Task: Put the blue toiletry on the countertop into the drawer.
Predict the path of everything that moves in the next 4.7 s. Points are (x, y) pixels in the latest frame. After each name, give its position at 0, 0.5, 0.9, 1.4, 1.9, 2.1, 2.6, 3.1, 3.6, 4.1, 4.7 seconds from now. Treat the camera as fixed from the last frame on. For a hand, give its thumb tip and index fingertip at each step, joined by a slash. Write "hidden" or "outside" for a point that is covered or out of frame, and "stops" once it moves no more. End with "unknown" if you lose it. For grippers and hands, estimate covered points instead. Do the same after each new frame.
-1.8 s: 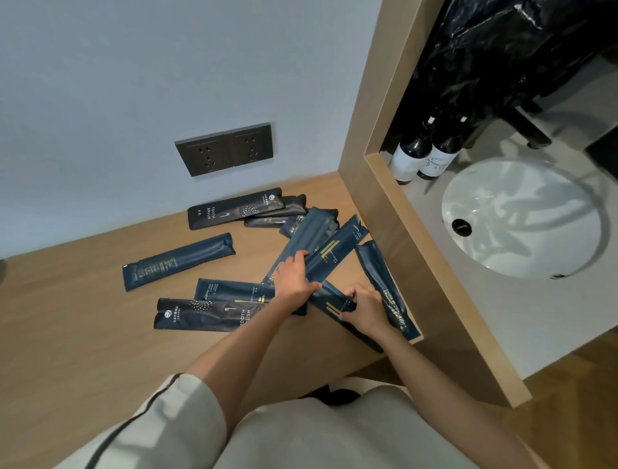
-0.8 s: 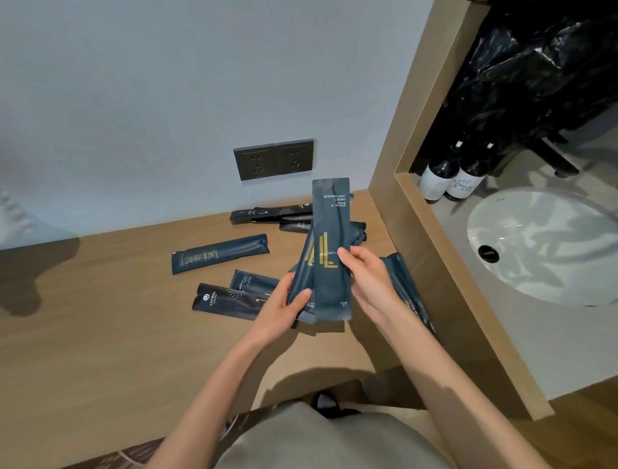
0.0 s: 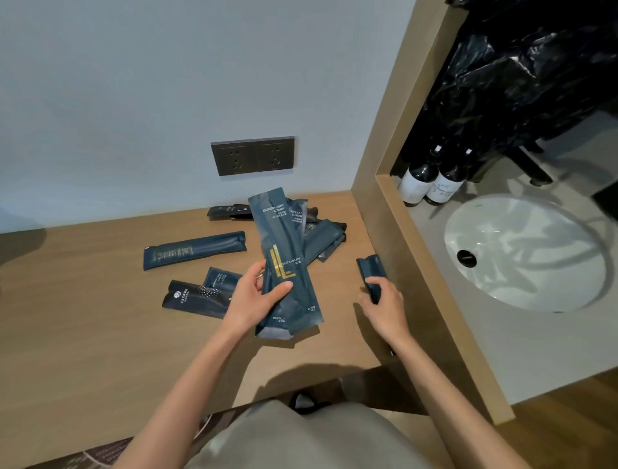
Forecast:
blue toiletry packet with gold logo: (295, 224) (303, 231) (300, 228) (436, 264) outside outside outside outside outside outside outside
blue toiletry packet with gold logo: (286, 259) (289, 268) (281, 268) (402, 300) outside outside outside outside outside outside outside
blue toiletry packet with gold logo: (376, 285) (366, 291) (369, 294) (485, 369) outside outside outside outside outside outside outside
left hand: (290, 283)/(283, 262) (292, 291)/(284, 271) (282, 289)/(275, 265) (393, 330)/(389, 282) outside outside outside outside outside outside outside
right hand: (362, 294)/(365, 279) (368, 315)/(374, 283) (372, 308)/(376, 288) (489, 367)/(490, 350) outside outside outside outside outside outside outside

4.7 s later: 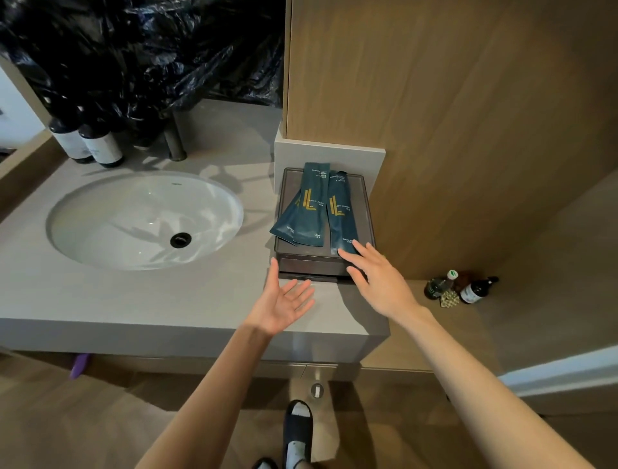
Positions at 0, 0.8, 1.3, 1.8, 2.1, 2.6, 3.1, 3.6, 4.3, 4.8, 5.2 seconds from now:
blue toiletry packet with gold logo: (287, 219) (287, 219) (287, 219) (287, 219) (287, 219) (287, 219) (292, 212) (298, 207) (303, 209) stops
blue toiletry packet with gold logo: (311, 204) (311, 204) (311, 204) (311, 204) (311, 204) (311, 204) (315, 203) (312, 199) (254, 259) (249, 272) (246, 274)
blue toiletry packet with gold logo: (341, 212) (341, 212) (341, 212) (341, 212) (341, 212) (341, 212) (340, 206) (346, 212) (346, 334) (305, 307) (296, 306)
dark gray box drawer: (319, 268) (319, 275) (326, 299) (325, 319) stops
left hand: (278, 259)/(300, 281) (286, 258)/(297, 277) (292, 305)/(295, 312) (290, 347)/(290, 361) (289, 345)/(292, 372) (281, 234)/(274, 226) (322, 217)/(300, 187) (310, 202)/(306, 201) (253, 272)/(254, 265) (247, 285)/(249, 278) (244, 285)/(246, 278)
right hand: (349, 265)/(339, 248) (343, 263)/(337, 247) (345, 261)/(337, 246) (345, 262)/(338, 246) (344, 262)/(338, 246) (353, 227)/(349, 211) (330, 218)/(348, 189) (350, 212)/(358, 200) (357, 330)/(345, 316) (316, 309)/(317, 291) (303, 308)/(311, 289)

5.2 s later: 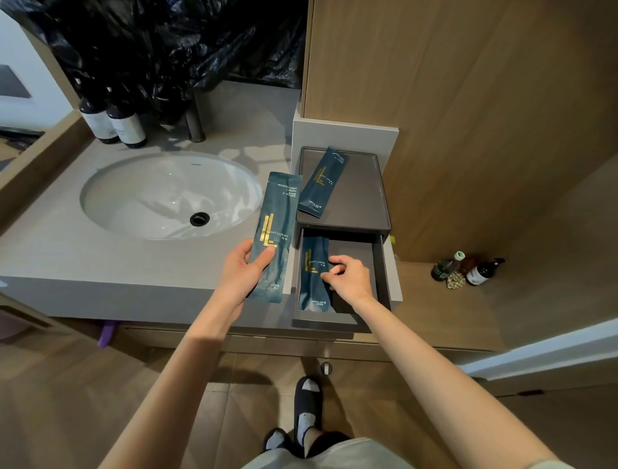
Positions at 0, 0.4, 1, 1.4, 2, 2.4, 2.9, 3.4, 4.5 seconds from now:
blue toiletry packet with gold logo: (323, 181) (323, 181) (323, 181) (323, 181) (323, 181) (323, 181) (328, 174) (329, 172) (374, 292)
blue toiletry packet with gold logo: (274, 236) (291, 244) (358, 286) (332, 274) stops
left hand: (272, 246)/(273, 241) (293, 257)/(292, 250) (309, 252)/(307, 247) (305, 266)/(298, 247) (307, 267)/(299, 246) (295, 225)/(284, 213) (331, 202)/(303, 182) (314, 194)/(305, 195) (322, 263)/(299, 235)
right hand: (322, 274)/(329, 258) (334, 266)/(326, 257) (362, 271)/(357, 261) (350, 258)/(343, 248) (331, 277)/(330, 250) (344, 242)/(338, 227) (358, 224)/(352, 212) (362, 219)/(356, 201) (375, 284)/(361, 272)

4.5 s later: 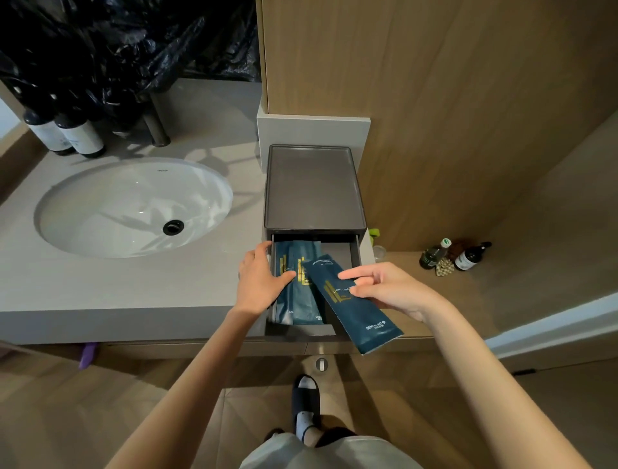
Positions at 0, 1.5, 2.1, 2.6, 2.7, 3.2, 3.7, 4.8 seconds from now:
blue toiletry packet with gold logo: (348, 301) (325, 272) (324, 269) (324, 265) (324, 265) (321, 266) (316, 280) (316, 280)
left hand: (295, 270)/(271, 242) (297, 289)/(271, 250) (290, 292)/(269, 251) (297, 297)/(270, 255) (296, 298)/(272, 255) (292, 277)/(256, 245) outside outside
right hand: (350, 290)/(336, 277) (315, 294)/(315, 256) (317, 298)/(313, 261) (314, 303)/(309, 262) (313, 303)/(308, 263) (313, 293)/(308, 257) (98, 277)/(83, 256) outside

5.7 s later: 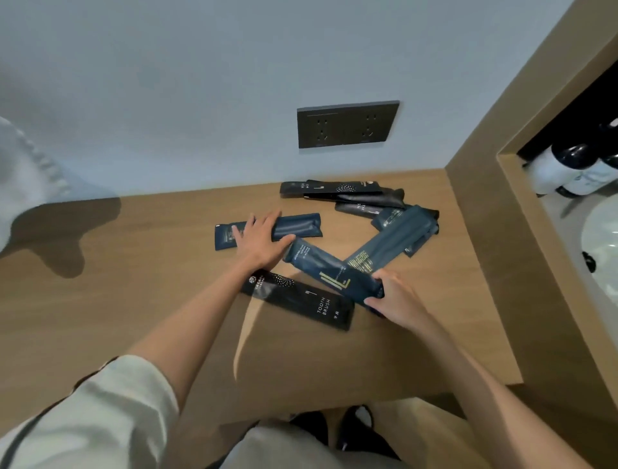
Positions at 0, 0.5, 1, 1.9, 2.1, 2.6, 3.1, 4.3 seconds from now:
blue toiletry packet with gold logo: (334, 274) (382, 247) (571, 228) outside outside outside outside outside
blue toiletry packet with gold logo: (268, 230) (268, 231) (378, 226) outside outside outside outside outside
left hand: (293, 234)/(281, 209) (271, 236)/(284, 215) (409, 219)/(422, 176) outside outside outside outside outside
right hand: (365, 298)/(370, 281) (403, 284)/(409, 278) (571, 296)/(592, 270) outside outside outside outside outside

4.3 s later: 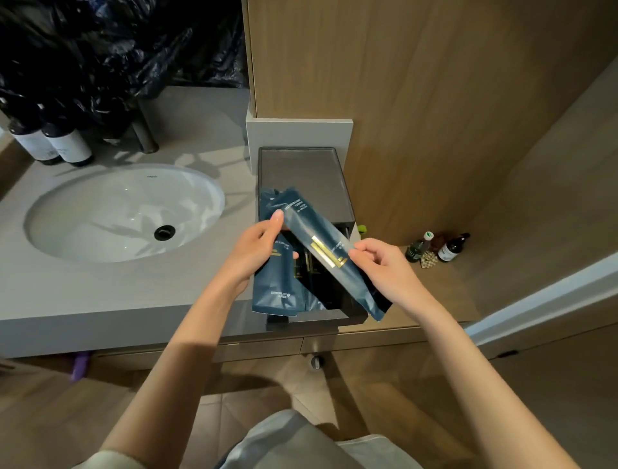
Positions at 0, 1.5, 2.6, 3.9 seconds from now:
blue toiletry packet with gold logo: (328, 252) (335, 264) (330, 265) (330, 257)
blue toiletry packet with gold logo: (276, 254) (244, 273) (248, 279) (321, 287)
left hand: (287, 210)/(299, 234) (255, 255)/(266, 241) (258, 261)/(270, 247) (270, 273)/(264, 254)
right hand: (349, 250)/(344, 261) (316, 282)/(320, 249) (317, 269)/(315, 243) (336, 286)/(331, 284)

